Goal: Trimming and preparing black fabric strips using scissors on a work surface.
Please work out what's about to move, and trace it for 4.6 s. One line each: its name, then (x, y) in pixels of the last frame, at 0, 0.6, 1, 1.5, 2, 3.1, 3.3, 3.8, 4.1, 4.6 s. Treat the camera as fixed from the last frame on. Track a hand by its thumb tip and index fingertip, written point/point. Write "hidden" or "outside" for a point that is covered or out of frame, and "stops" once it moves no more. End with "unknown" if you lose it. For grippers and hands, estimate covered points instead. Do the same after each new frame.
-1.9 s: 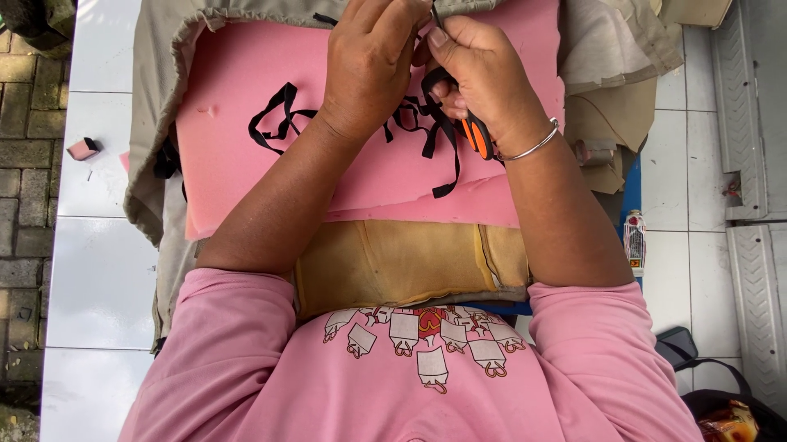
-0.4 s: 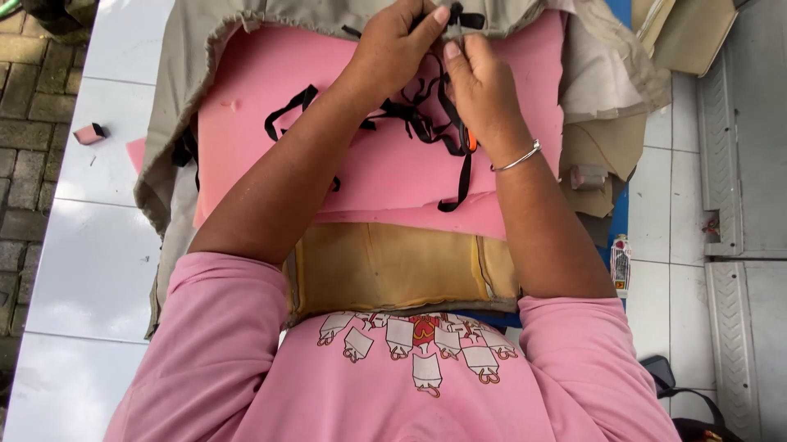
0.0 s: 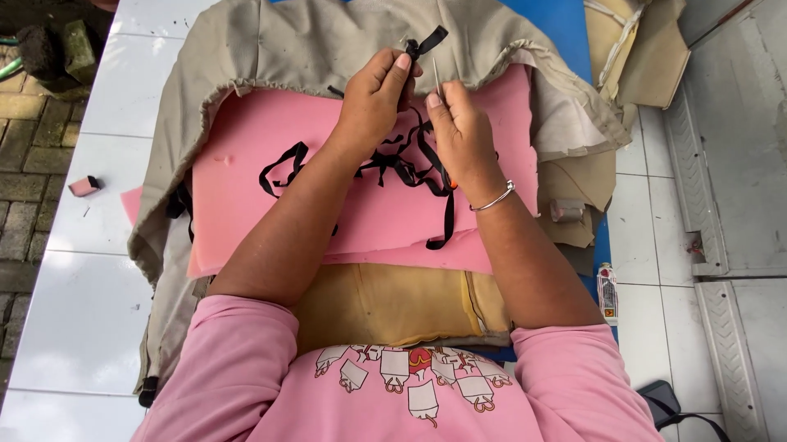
orange and black scissors: (446, 145) (437, 140) (436, 112) (453, 152) (437, 104) (458, 152) (462, 151) (488, 139) (472, 140) (469, 134)
tangled bunch of black fabric strips: (403, 157) (400, 160) (401, 161) (404, 160) (405, 160) (410, 162) (407, 162) (412, 162) (417, 159) (422, 161)
left hand: (404, 59)/(417, 77) (403, 65)/(405, 88) (402, 79)/(401, 96) (404, 78)/(405, 88) (408, 78)/(404, 80) (415, 77)/(408, 87) (408, 76)/(402, 92) (412, 93)/(394, 106) (417, 103)/(410, 114) (429, 109)/(423, 120)
right hand: (434, 97)/(436, 111) (428, 101)/(432, 119) (433, 112)/(446, 125) (428, 100)/(436, 127) (434, 106)/(446, 124) (432, 96)/(435, 118) (435, 94)/(431, 117) (464, 81)/(474, 108) (433, 118)/(431, 97) (426, 124)/(446, 114)

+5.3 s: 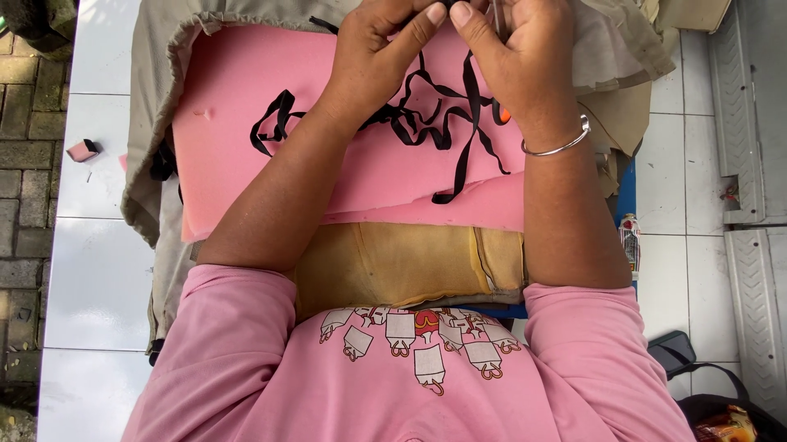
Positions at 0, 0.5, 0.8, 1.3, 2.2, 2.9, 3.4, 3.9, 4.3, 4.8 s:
orange and black scissors: (502, 68) (485, 72) (480, 64) (487, 69) (460, 70) (470, 74) (470, 81) (471, 88) (471, 94) (476, 82)
left hand: (440, 11)/(451, 12) (446, 20)/(435, 24) (441, 15)/(439, 4) (428, 4)/(420, 13) (421, 32)/(422, 40) (419, 10)/(408, 24) outside/(395, 17) outside/(384, 21) (428, 5)/outside (422, 1)/(401, 13)
right hand: (455, 2)/(467, 20) (458, 9)/(479, 34) (446, 27)/(477, 36) (454, 11)/(473, 28) (452, 36)/(449, 29) (435, 24)/(438, 2) outside/(473, 20) (462, 8)/(470, 17) (455, 3)/(460, 33) (446, 25)/(461, 50)

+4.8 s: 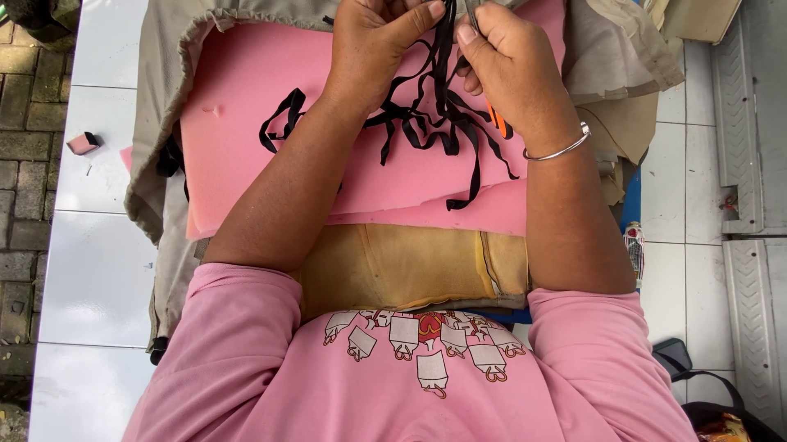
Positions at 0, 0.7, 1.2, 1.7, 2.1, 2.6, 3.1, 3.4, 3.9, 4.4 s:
orange and black scissors: (489, 86) (493, 96) (477, 63) (469, 57) (458, 36) (454, 29) stops
left hand: (439, 3)/(418, 15) (441, 7)/(433, 16) outside/(428, 13) (432, 1)/(422, 17) (422, 6)/(416, 28) (419, 9)/(425, 18) (417, 8)/(419, 19) outside/(411, 6) (433, 5)/(428, 15) outside/(402, 37)
right hand: (461, 29)/(476, 54) (464, 20)/(451, 44) (461, 31)/(474, 55) (457, 34)/(473, 56) (460, 45)/(468, 51) (454, 36)/(463, 47) (449, 32)/(459, 51) (453, 31)/(462, 48) (452, 39)/(461, 47) (453, 38)/(460, 43)

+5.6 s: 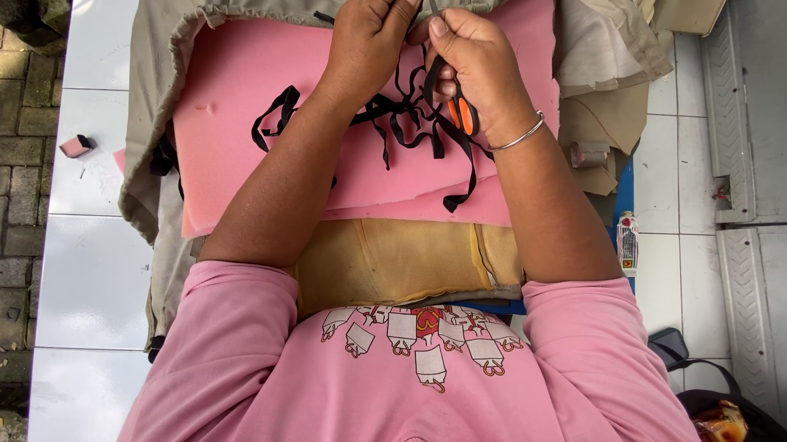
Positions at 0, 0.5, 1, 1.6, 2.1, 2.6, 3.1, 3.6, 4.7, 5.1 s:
orange and black scissors: (454, 83) (453, 22) (456, 24) (490, 78) (484, 76) (473, 69) (471, 13) (460, 13) (477, 75) (480, 73)
left hand: outside/(399, 33) outside/(387, 25) outside/(407, 20) outside/(404, 33) outside/(436, 16) outside/(440, 15) outside outside outside/(412, 6) outside
right hand: (432, 19)/(443, 46) (447, 24)/(459, 45) (450, 26)/(466, 47) (460, 1)/(468, 35) (456, 2)/(461, 33) (446, 18)/outside (460, 4)/outside (454, 8)/outside (451, 18)/outside (450, 22)/outside

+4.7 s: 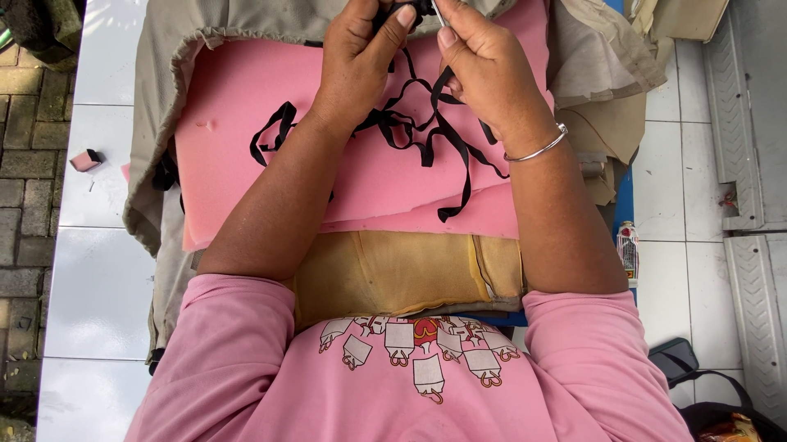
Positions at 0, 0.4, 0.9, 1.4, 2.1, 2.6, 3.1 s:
orange and black scissors: (470, 88) (471, 87) (470, 89) (469, 90) (476, 98) (471, 94) (453, 76)
left hand: (408, 11)/(403, 24) outside/(400, 17) (406, 2)/(409, 18) (417, 8)/outside (405, 17)/(410, 24) (409, 7)/(410, 19) (400, 2)/(392, 7)
right hand: (442, 35)/outside (440, 39)/outside (442, 36)/outside (443, 29)/(424, 8) (441, 48)/outside (448, 30)/outside (455, 32)/(468, 37)

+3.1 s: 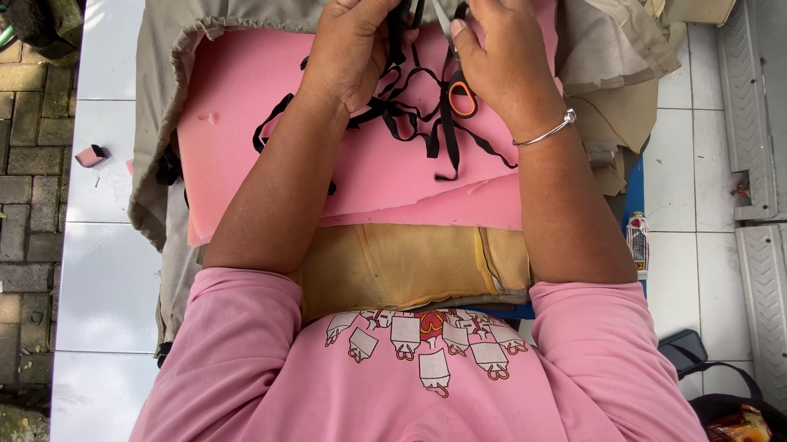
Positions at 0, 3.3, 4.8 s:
orange and black scissors: (457, 64) (444, 83) (444, 83)
left hand: outside (428, 1)/(399, 40) (421, 14)/(398, 42)

